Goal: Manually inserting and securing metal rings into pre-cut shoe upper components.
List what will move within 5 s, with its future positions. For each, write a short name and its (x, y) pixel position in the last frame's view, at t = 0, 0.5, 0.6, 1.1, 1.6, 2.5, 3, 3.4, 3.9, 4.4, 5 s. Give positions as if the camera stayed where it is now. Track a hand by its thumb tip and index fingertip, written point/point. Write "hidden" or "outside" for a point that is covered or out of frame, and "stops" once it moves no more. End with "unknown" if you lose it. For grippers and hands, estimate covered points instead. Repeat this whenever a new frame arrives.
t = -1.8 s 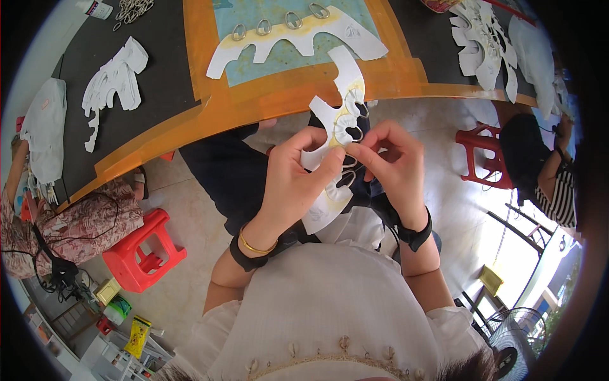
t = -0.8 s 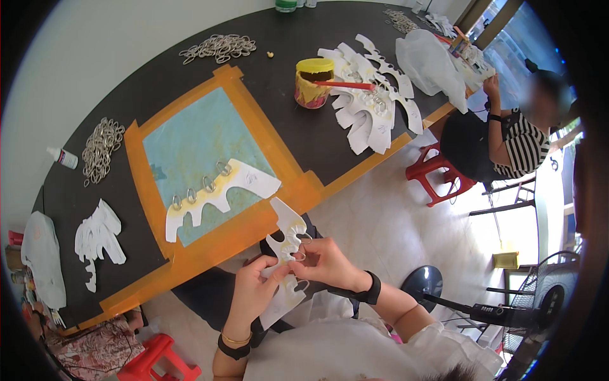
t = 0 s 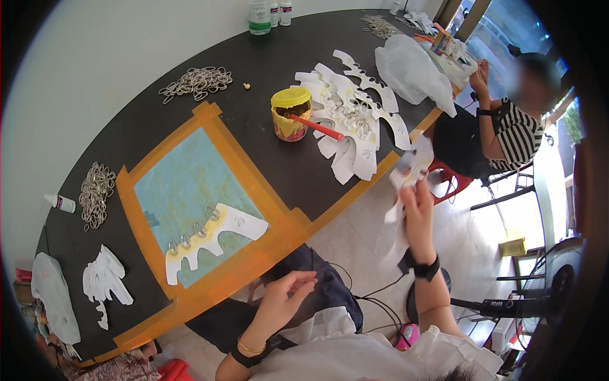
white shoe upper piece with metal rings: (407, 189) (346, 109) (346, 109) (346, 109) (346, 109) hidden hidden hidden hidden hidden hidden
white shoe upper piece with metal rings: (368, 82) (368, 82) (368, 82) (364, 75) (400, 42) (261, 313) (272, 304) (270, 288) (276, 287) (270, 294) (282, 292)
left hand: (312, 285)/(313, 275) (300, 292)/(302, 285) (299, 293)/(300, 286) (298, 292)/(300, 285) (292, 309)/(295, 301) (265, 323)/(259, 312) (268, 303)/(262, 295) (272, 296)/(269, 291) (282, 297)/(274, 294) (273, 294)/(273, 292) (277, 296)/(278, 299)
right hand: (404, 187)/(401, 175) (357, 96)/(358, 84) (365, 91)/(366, 79) (365, 84)/(363, 64) (396, 53)/(403, 27) (276, 318)/(274, 310) (276, 297)/(277, 291) (282, 292)/(283, 287) (284, 287)/(283, 263) (285, 299)/(285, 279) (281, 289)/(293, 290)

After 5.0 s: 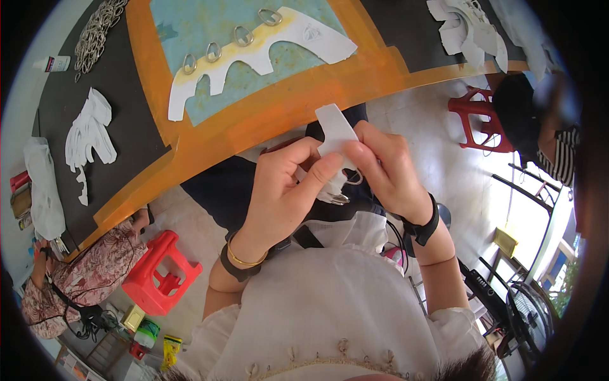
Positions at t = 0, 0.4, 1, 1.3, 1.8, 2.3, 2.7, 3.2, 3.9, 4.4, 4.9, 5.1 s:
white shoe upper piece with metal rings: (335, 157) (335, 144) (524, 89) outside outside outside outside hidden hidden hidden hidden hidden
white shoe upper piece with metal rings: (497, 40) (497, 40) (497, 40) (497, 40) (481, 25) (485, 24) (519, 17) (483, 11) (483, 11) (483, 11) (483, 11) hidden
white shoe upper piece with yellow glue and four rings: (253, 50) (253, 50) (253, 50) (253, 50) (253, 50) (253, 50) (253, 50) (253, 50) (253, 50) (253, 52) (281, 76) (289, 82)
left hand: (335, 160)/(329, 166) (344, 143)/(344, 140) (347, 154)/(350, 131) (340, 159)/(346, 142) (333, 158)/(339, 145) unknown
right hand: (344, 150)/(356, 157) (353, 176)/(356, 156) (525, 97)/(517, 85) (491, 2)/outside (483, 30)/(485, 18) (479, 25)/(481, 11) unknown

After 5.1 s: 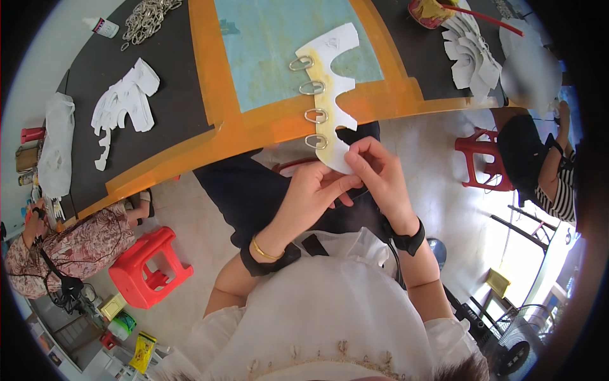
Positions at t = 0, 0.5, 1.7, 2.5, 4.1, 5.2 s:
white shoe upper piece with yellow glue and four rings: (328, 97) (336, 100) (336, 98) (338, 94) (341, 96) (335, 97)
left hand: (351, 177)/(354, 172) (336, 146)/(354, 138) (336, 149)/(344, 155) (341, 154)/(341, 151) (345, 158)/(342, 154) (329, 145)/(337, 148)
right hand: (351, 155)/(349, 156) (368, 152)/(360, 160) (376, 144)/(384, 137) (352, 156)/(356, 152) stops

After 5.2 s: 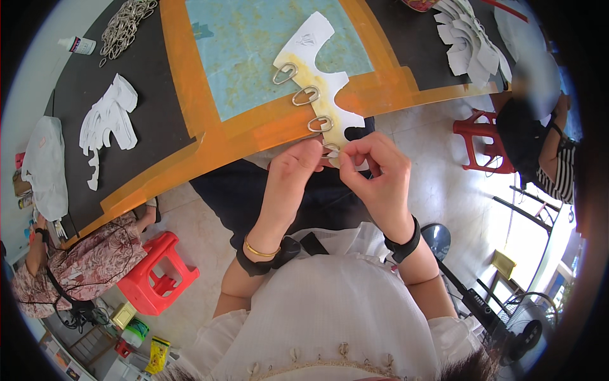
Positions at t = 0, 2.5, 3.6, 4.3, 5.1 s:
left hand: (321, 145)/(330, 147) (325, 150)/(330, 154) (325, 149)/(328, 152) (322, 152)/(329, 154) (329, 155)/(331, 146)
right hand: (348, 159)/(354, 155) (349, 160)/(354, 156) (344, 155)/(346, 144) (341, 162)/(346, 156) (347, 151)/(353, 145)

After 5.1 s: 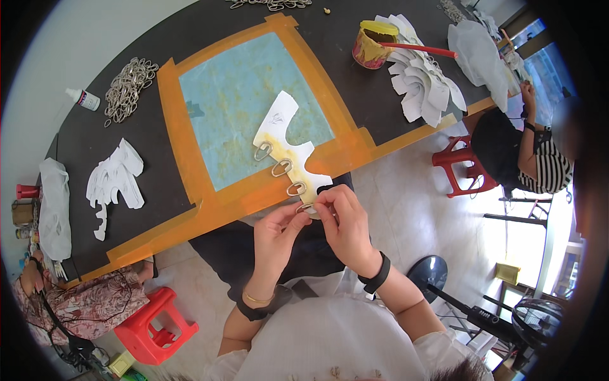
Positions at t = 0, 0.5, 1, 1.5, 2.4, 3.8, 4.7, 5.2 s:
white shoe upper piece with yellow glue and four rings: (294, 160) (294, 163) (298, 157) (298, 160) (302, 162) (304, 162) (305, 165) (307, 166)
right hand: (318, 208)/(322, 203) (315, 217)/(314, 210) (319, 207)/(323, 202) (317, 210)/(318, 200) (316, 205)/(319, 202) (323, 209)/(328, 206) (323, 207)/(338, 194) (325, 208)/(340, 194)

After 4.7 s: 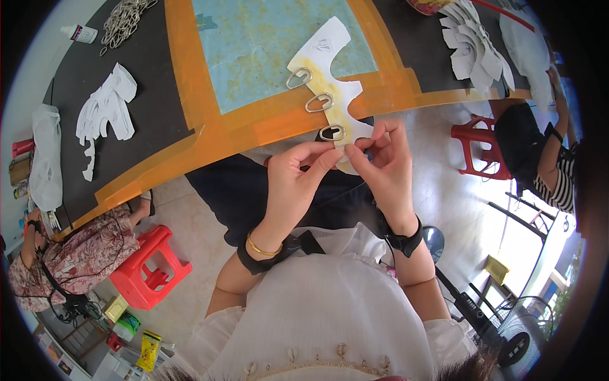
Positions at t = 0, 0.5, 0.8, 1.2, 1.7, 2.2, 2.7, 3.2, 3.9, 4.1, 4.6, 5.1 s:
white shoe upper piece with yellow glue and four rings: (336, 96) (339, 98) (342, 99) (340, 100) (315, 89) (318, 87) (321, 88) (320, 87) (318, 87) (318, 86) (318, 87) (321, 91)
left hand: (338, 153)/(336, 149) (342, 153)/(339, 151) (342, 152)/(340, 154) (346, 156)/(346, 156) (335, 139)/(341, 136) (344, 135)/(350, 133) (350, 139)/(352, 135) (348, 138)/(349, 134) (347, 139)/(345, 130) (348, 138)/(345, 130) (351, 134)/(352, 130) (350, 137)/(349, 132)
right hand: (351, 149)/(372, 137) (353, 151)/(373, 137) (355, 151)/(373, 133) (366, 137)/(378, 111) (372, 113)/(389, 94) (359, 143)/(382, 110) (372, 142)/(387, 111) (360, 144)/(359, 147) (359, 144)/(357, 151) (357, 142)/(358, 149) (382, 158)/(390, 160) (360, 140)/(359, 147)

